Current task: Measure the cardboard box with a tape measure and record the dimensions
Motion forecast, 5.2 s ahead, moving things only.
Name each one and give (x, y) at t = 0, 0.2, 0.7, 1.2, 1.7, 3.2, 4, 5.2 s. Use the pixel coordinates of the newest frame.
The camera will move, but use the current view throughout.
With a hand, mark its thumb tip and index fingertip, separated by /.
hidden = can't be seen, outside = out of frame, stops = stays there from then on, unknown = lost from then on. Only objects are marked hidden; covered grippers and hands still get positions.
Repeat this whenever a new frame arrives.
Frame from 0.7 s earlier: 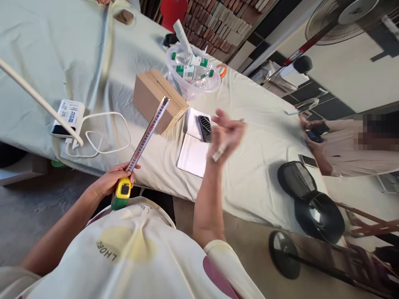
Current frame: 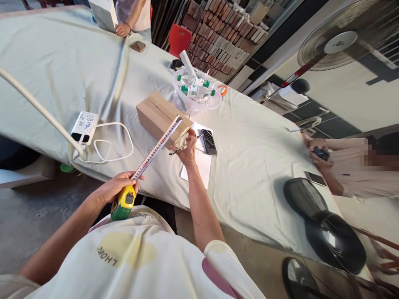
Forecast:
yellow and green tape measure: (125, 201) (130, 201) (132, 199) (121, 176) hidden (145, 181) (192, 166) (192, 163)
brown cardboard box: (163, 121) (163, 125) (166, 127) (181, 149) (186, 161) (174, 110) (170, 108) (170, 108)
ballpoint pen: (185, 145) (187, 152) (191, 152) (221, 159) (224, 177) (188, 139) (222, 161) (219, 161)
left hand: (139, 184)/(143, 180) (145, 184)/(148, 181) (148, 183)/(150, 181) (142, 168)/(145, 170) unknown
right hand: (169, 146)/(186, 140) (170, 153)/(189, 146) (172, 154)/(190, 146) (206, 158)/(213, 151) (210, 177)/(218, 168) (180, 133)/(189, 127) (211, 150)/(210, 153) (208, 152)/(206, 156)

